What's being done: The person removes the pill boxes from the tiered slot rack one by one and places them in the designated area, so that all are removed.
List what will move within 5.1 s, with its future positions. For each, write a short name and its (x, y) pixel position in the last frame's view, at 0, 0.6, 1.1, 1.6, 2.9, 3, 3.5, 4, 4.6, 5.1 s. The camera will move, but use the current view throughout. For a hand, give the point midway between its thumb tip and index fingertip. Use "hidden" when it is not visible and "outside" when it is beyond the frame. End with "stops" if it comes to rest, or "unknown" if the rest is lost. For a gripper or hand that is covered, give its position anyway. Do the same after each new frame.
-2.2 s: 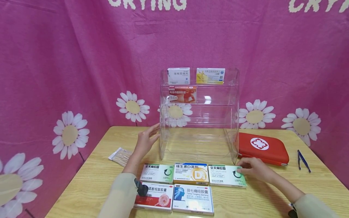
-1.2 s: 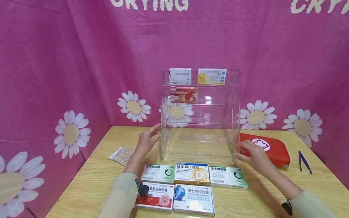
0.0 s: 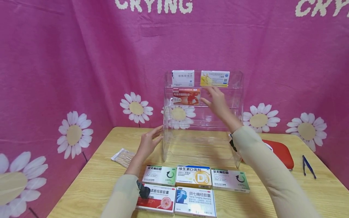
red ibuprofen pill box: (187, 97) (186, 97) (194, 91) (208, 91) (251, 134) (253, 138) (263, 159) (269, 172) (269, 180) (267, 184)
right hand: (202, 94) (198, 93) (207, 90) (222, 91) (266, 134) (269, 138) (279, 157) (282, 166) (277, 170) (274, 174)

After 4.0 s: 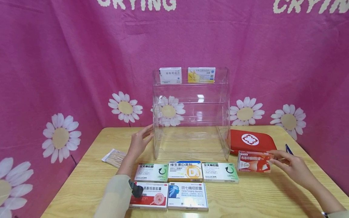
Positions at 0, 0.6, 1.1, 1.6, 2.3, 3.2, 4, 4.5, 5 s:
red ibuprofen pill box: (255, 162) (255, 170) (254, 173) stops
yellow and white pill box: (201, 75) (201, 75) (201, 75) (201, 75) (201, 75) (201, 75) (201, 75) (202, 66) (211, 71)
right hand: (267, 156) (262, 160) (260, 164) (259, 157) (239, 111) (213, 71) (212, 72) (214, 66) (223, 72)

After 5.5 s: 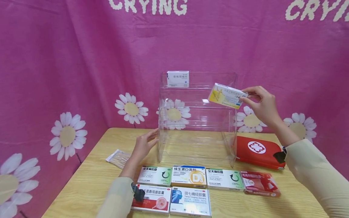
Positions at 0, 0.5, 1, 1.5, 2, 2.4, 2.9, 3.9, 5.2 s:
yellow and white pill box: (227, 96) (233, 126) (235, 162) (234, 182) (232, 198) (231, 201) stops
right hand: (240, 96) (247, 126) (247, 157) (245, 175) (242, 188) (239, 192) (238, 194) (238, 181) (203, 93)

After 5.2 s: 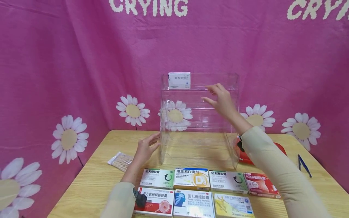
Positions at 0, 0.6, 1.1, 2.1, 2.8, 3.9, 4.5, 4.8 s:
small white pill box: (179, 81) (179, 81) (180, 80) (193, 72) (217, 91) (260, 155) (274, 188) (277, 199)
right hand: (204, 94) (190, 78) (190, 79) (204, 74) (230, 92) (274, 153) (287, 182) (288, 190)

